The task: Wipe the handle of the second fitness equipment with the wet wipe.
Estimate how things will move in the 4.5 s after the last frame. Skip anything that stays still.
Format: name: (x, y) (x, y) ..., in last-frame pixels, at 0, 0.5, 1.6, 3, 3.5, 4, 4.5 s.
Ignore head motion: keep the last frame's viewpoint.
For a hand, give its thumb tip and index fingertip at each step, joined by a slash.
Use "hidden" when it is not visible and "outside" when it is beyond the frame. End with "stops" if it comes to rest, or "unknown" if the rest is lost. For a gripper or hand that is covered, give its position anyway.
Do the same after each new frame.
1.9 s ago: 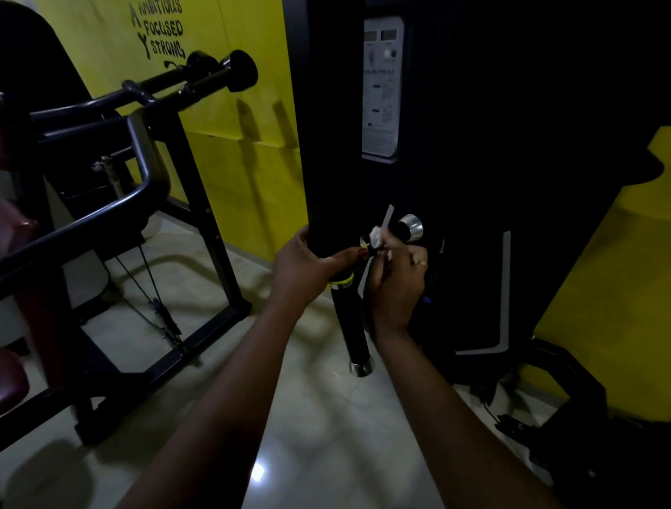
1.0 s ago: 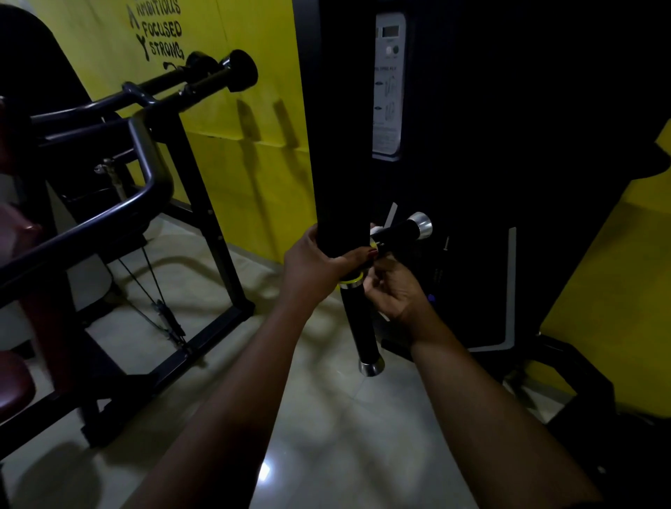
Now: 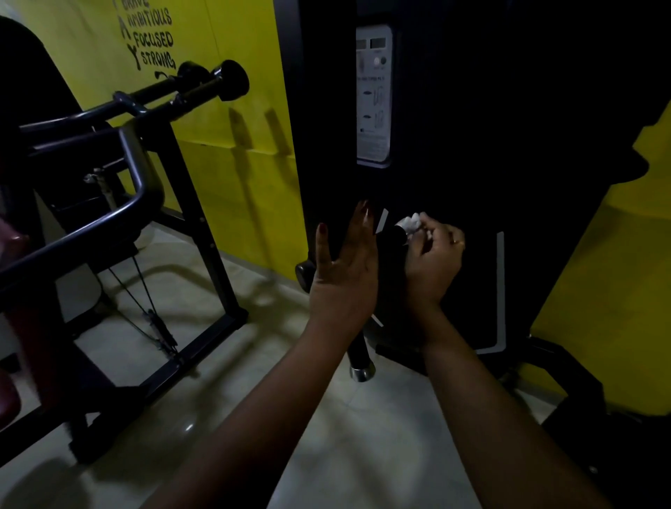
white wet wipe: (409, 224) (395, 221) (406, 216) hidden (400, 241) (437, 265) (497, 304)
black machine arm with chrome-tipped handles: (333, 239) (333, 247) (331, 253) (334, 250) (329, 252) (327, 250) (333, 266)
left hand: (359, 260)/(366, 225) (370, 248)/(365, 244) (358, 266)/(356, 258) (377, 249)/(374, 225) (376, 255)/(376, 221) (382, 260)/(381, 230) (492, 322)/(499, 303)
right hand: (422, 231)/(422, 217) (414, 220)/(391, 215) (416, 219)/(401, 212) (376, 274)/(366, 265) (404, 245)/(410, 233) (381, 259)/(380, 248) (513, 315)/(520, 298)

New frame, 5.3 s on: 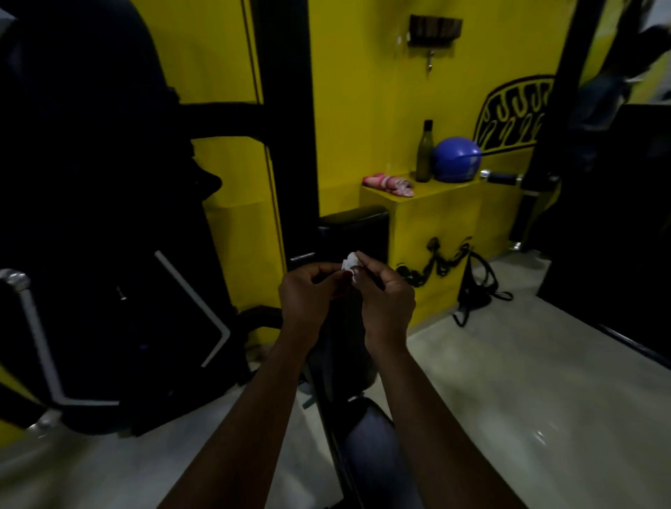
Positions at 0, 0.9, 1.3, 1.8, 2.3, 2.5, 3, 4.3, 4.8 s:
white wet wipe: (351, 262) (585, 243) (550, 210) (532, 196) (530, 203) (531, 205) (527, 202) hidden (528, 200)
left hand: (353, 273)/(353, 270) (578, 250)/(577, 249) (549, 211)/(545, 214) (514, 194)/(518, 202) (536, 178)/(525, 196) (539, 169)/(529, 185) (538, 172)/(523, 194) (526, 179)/(518, 177) (528, 181)/(519, 180)
right hand: (360, 269)/(364, 253) (591, 249)/(593, 236) (554, 210)/(556, 203) (538, 197)/(538, 192) (536, 202)/(534, 199) (535, 207)/(535, 203) (533, 203)/(534, 200) (518, 198)/(511, 206) (534, 202)/(536, 200)

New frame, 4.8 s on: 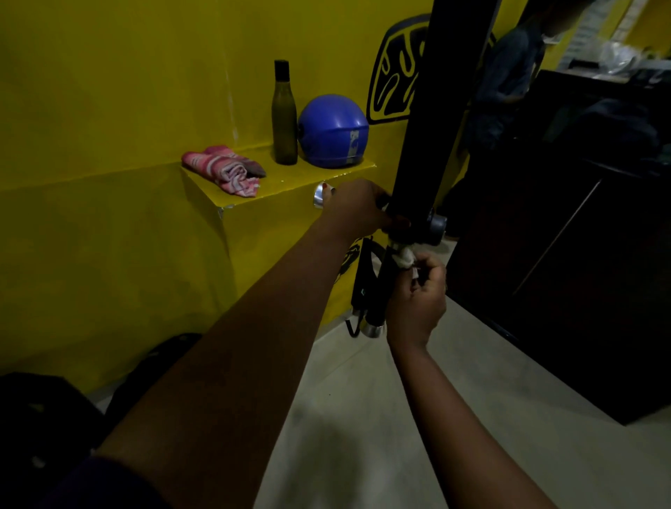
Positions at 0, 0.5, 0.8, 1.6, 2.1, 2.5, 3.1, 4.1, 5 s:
white wet wipe: (404, 257) hidden hidden hidden hidden hidden (417, 259) (411, 280) hidden
left hand: (405, 222)/(391, 213) (401, 221)/(392, 209) (398, 223)/(394, 205) (403, 219)/(392, 199) (402, 220)/(391, 202) (405, 252)/(394, 201) (396, 250)/(389, 197) stops
right hand: (412, 264)/(416, 259) (387, 251)/(383, 241) (388, 240)/(386, 237) (390, 250)/(388, 244) (375, 293)/(375, 280) (384, 306)/(384, 294) (421, 260)/(419, 255) (403, 277)/(400, 268) (360, 309)/(363, 308)

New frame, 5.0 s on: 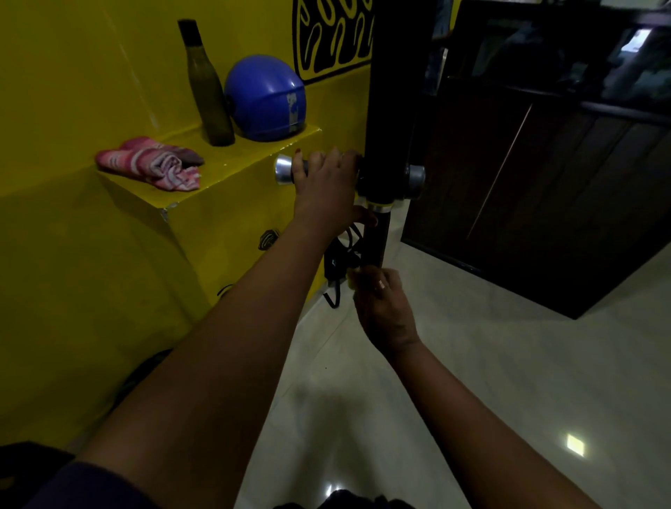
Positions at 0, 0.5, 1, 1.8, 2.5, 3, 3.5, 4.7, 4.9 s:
white wet wipe: hidden hidden hidden hidden hidden (391, 234) hidden hidden (382, 292)
left hand: (374, 212)/(354, 156) (375, 211)/(356, 155) (375, 211)/(356, 155) (374, 211)/(355, 155) (370, 210)/(355, 155) (373, 211)/(354, 154) (374, 208)/(355, 153) (389, 267)/(364, 251) (385, 265)/(363, 255)
right hand: (352, 282)/(353, 280) (333, 290)/(338, 282) (369, 261)/(368, 256) (362, 271)/(350, 270) (369, 230)/(364, 226) (391, 243)/(392, 231) (356, 265)/(349, 261) (380, 308)/(372, 300) (386, 295)/(385, 287)

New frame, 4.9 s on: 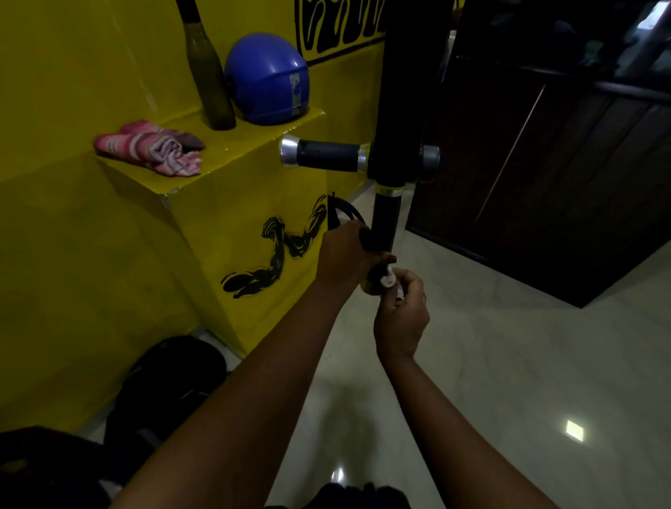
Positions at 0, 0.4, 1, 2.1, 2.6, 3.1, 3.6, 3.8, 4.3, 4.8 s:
white wet wipe: (390, 280) (383, 285) (373, 292) (375, 293) (386, 291) (383, 290) (380, 240) (364, 197) (323, 124) hidden
left hand: (394, 252)/(370, 242) (392, 250)/(370, 234) (394, 256)/(370, 238) (386, 258)/(364, 238) (387, 260)/(370, 241) (383, 260)/(365, 242) (368, 226)/(365, 234) (340, 182)/(331, 186) (294, 142)/(299, 132) (289, 141)/(296, 132)
right hand: (393, 283)/(393, 275) (369, 284)/(362, 270) (367, 303)/(366, 292) (369, 298)/(373, 288) (381, 295)/(379, 290) (375, 290)/(374, 287) (370, 248)/(369, 244) (373, 196)/(372, 192) (317, 159)/(311, 137) (301, 158)/(296, 134)

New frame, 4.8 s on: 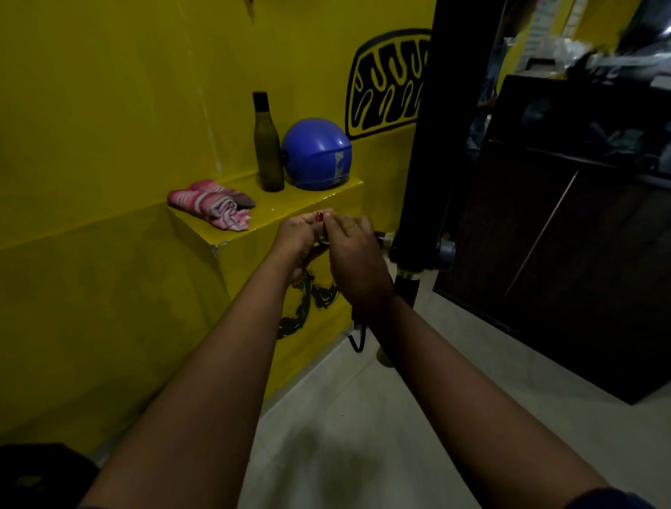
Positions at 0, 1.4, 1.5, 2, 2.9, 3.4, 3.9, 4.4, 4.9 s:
white wet wipe: hidden hidden hidden hidden (380, 228) (369, 252) (370, 227) (358, 227) (346, 227)
right hand: (334, 240)/(333, 219) (366, 218)/(366, 224) (360, 229)/(365, 232) (367, 244)/(368, 248) (361, 244)/(355, 239) (364, 255)/(371, 251) (357, 249)/(365, 228) (346, 224)/(348, 220) (338, 235)/(337, 221)

